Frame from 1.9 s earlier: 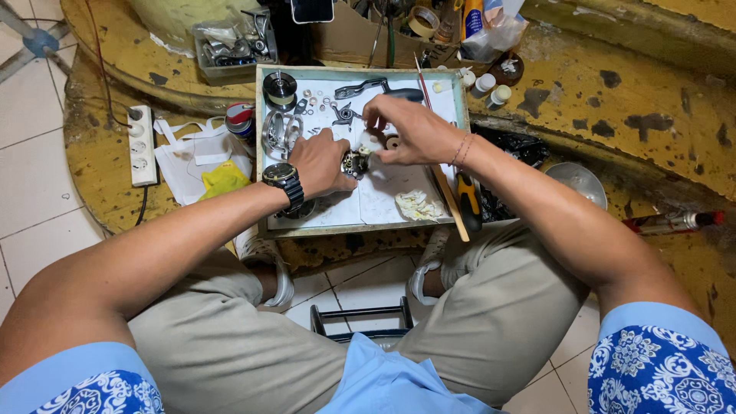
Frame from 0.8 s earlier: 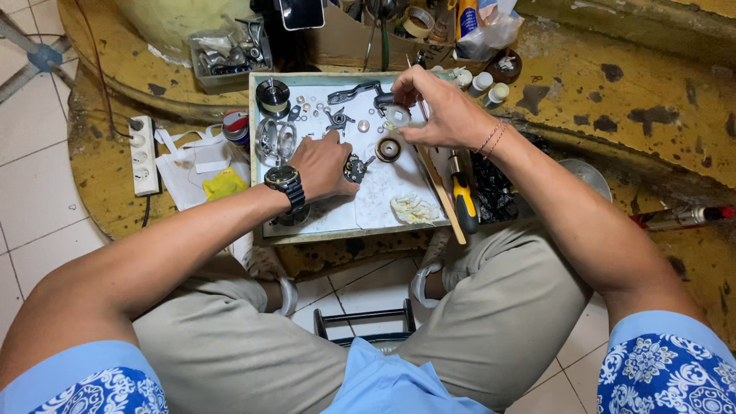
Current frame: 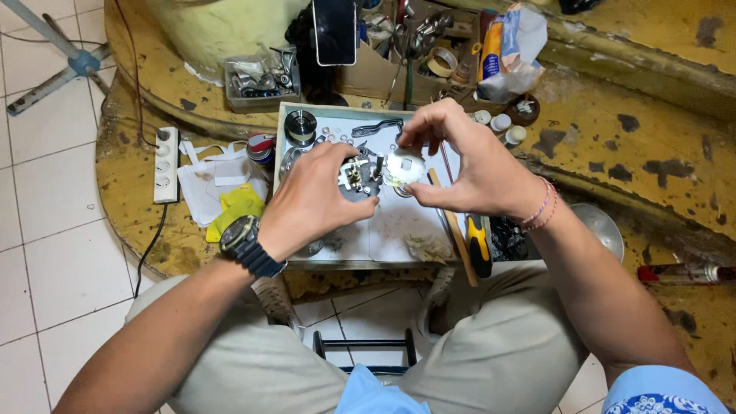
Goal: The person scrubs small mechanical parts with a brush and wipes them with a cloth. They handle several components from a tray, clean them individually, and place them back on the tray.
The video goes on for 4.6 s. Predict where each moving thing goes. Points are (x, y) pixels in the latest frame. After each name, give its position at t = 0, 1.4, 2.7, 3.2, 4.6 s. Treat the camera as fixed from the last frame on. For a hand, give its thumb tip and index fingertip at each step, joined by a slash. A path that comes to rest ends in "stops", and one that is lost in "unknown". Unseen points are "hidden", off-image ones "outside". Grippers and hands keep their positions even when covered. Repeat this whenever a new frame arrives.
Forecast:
dark gray reel side plate with mechanism: (358, 176) (341, 160) (340, 170) (352, 180) (347, 177)
silver ratchet disc: (405, 166) (404, 152) (385, 150) (375, 166) (385, 150)
left hand: (374, 201)/(356, 152) (356, 184)/(334, 135) (349, 192)/(333, 149) (364, 206)/(347, 156) (358, 200)/(341, 154)
right hand: (407, 188)/(407, 135) (406, 171)/(402, 126) (389, 172)/(392, 118) (376, 185)/(379, 136) (385, 171)/(388, 118)

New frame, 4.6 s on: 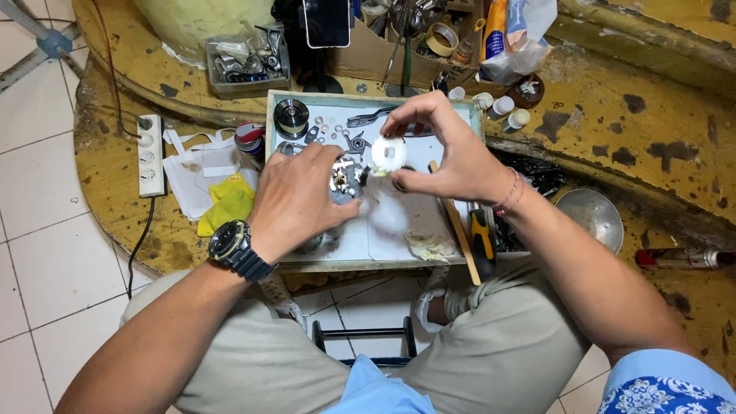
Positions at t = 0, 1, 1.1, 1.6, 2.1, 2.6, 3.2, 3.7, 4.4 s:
dark gray reel side plate with mechanism: (346, 179) (340, 179) (342, 179) (359, 189) (356, 184) (355, 169) (367, 168) (361, 166) (360, 163)
silver ratchet disc: (389, 153) (376, 172) (376, 175) hidden hidden hidden hidden hidden hidden
left hand: (359, 204)/(340, 153) (350, 202)/(331, 154) (353, 203)/(334, 155) (371, 211)/(353, 162) (367, 205)/(351, 156) (378, 199)/(354, 140) (356, 175)/(363, 133) (356, 177)/(358, 143) (357, 177)/(358, 142)
right hand: (388, 174)/(391, 116) (376, 165)/(373, 144) (377, 146)/(375, 140) (380, 169)/(373, 164) (376, 179)/(374, 172) (388, 166)/(387, 160) (400, 149)/(396, 141) (368, 166)/(380, 162) (369, 169)/(378, 168)

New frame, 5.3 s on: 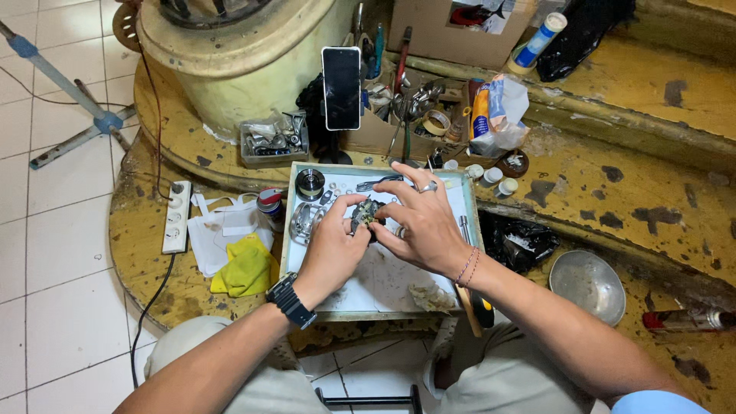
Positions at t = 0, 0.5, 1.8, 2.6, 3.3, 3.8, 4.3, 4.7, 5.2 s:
dark gray reel side plate with mechanism: (366, 216) (365, 218) (374, 217) (371, 226) (370, 220) (374, 218) (363, 224) (366, 235) (376, 272)
left hand: (361, 228)/(366, 205) (362, 230)/(367, 206) (379, 222)/(385, 184) (375, 216)/(391, 198) (373, 214)/(384, 214) (380, 213)/(391, 215) (365, 207)/(380, 212) (370, 217)/(375, 220) (381, 256)/(380, 254)
right hand: (371, 223)/(381, 219) (371, 224)/(379, 222) (380, 224)/(385, 230) (371, 229)/(385, 248) (373, 224)/(382, 242) (378, 228)/(389, 246) (409, 218)/(413, 240) (422, 227)/(427, 237) (413, 237)/(415, 234)

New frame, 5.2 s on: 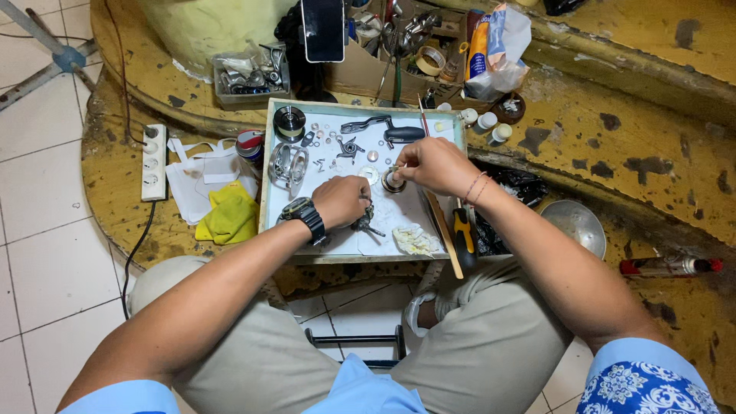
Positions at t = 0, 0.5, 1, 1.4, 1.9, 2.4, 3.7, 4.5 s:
left hand: (365, 198)/(364, 196) (356, 192)/(352, 193) (352, 177)/(349, 168) (348, 178)/(350, 169) (348, 176)/(349, 167) (348, 178)/(348, 170) (367, 192)/(364, 178) (364, 176)/(365, 175)
right hand: (399, 178)/(401, 175) (400, 182)/(396, 179) (389, 195)/(385, 191) (386, 190)/(383, 193) (371, 188)/(371, 192) (371, 196)/(372, 193) (378, 176)/(374, 177) (384, 173)/(378, 172)

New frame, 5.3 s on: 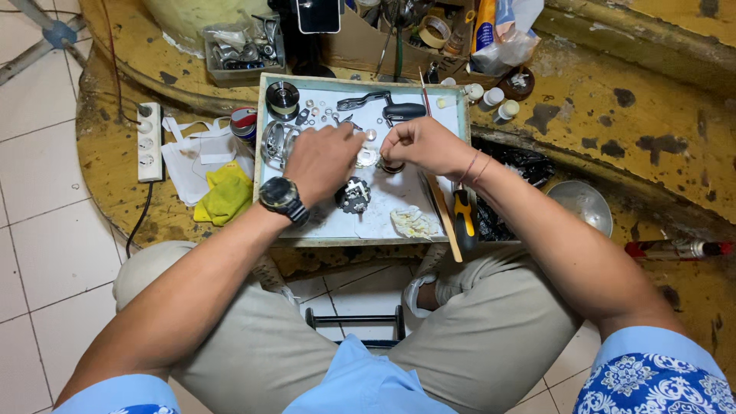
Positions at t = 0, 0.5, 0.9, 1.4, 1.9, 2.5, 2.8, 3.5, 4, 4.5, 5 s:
crumpled stained white cloth: (412, 222) (412, 222) (412, 222) (407, 206) (396, 138) (400, 149) (396, 146) (393, 153) (392, 127) (382, 145) (382, 139)
tiny metal pawl clip: (351, 149) (337, 145) (335, 144) (335, 144) (355, 142) (389, 140) (389, 141) hidden hidden hidden (401, 134)
left hand: (357, 147)/(357, 152) (354, 142)/(354, 147) (352, 143)/(355, 145) (352, 141)/(358, 144) (371, 154)/(372, 157) (383, 144)/(383, 156) (383, 137)/(386, 153) (380, 149)/(379, 164) (358, 131)/(362, 146) (366, 131)/(369, 146) (370, 133)/(368, 111)
right hand: (384, 155)/(380, 157) (378, 168)/(378, 171) (384, 175)/(385, 173) (406, 196)/(402, 200) (406, 131)/(387, 116) (397, 135)/(388, 145) (396, 142)/(387, 140) (397, 155)/(388, 154) (410, 99)/(404, 105) (396, 127)/(393, 122) (407, 133)/(405, 139)

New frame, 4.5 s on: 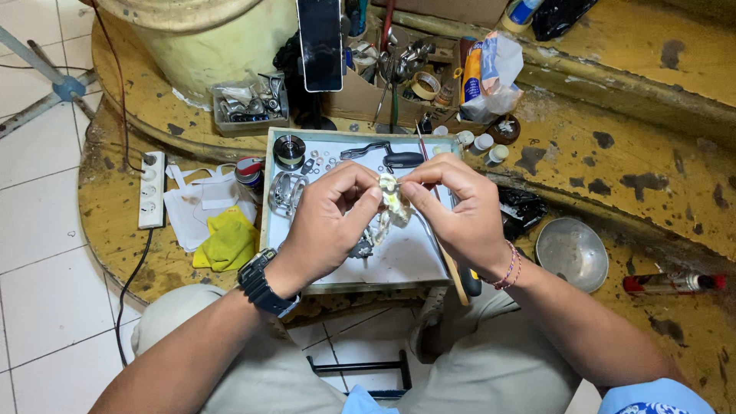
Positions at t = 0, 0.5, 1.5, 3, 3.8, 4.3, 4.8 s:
crumpled stained white cloth: (392, 200) (391, 195) (399, 211) (368, 203) (371, 217) (384, 224) (396, 223)
tiny metal pawl clip: hidden (408, 189) hidden (412, 212) (412, 199) (412, 211) (415, 209)
left hand: (376, 187)/(379, 201) (379, 188)/(377, 168) (395, 203)/(390, 191) (356, 185)/(381, 193) (364, 185)/(378, 191) (381, 198)/(392, 213) (377, 206)/(400, 221)
right hand: (403, 183)/(400, 178) (414, 188)/(412, 193) (414, 202)/(409, 203) (413, 219)/(413, 213) (423, 195)/(420, 203) (421, 203)/(417, 214) (420, 204)/(421, 215)

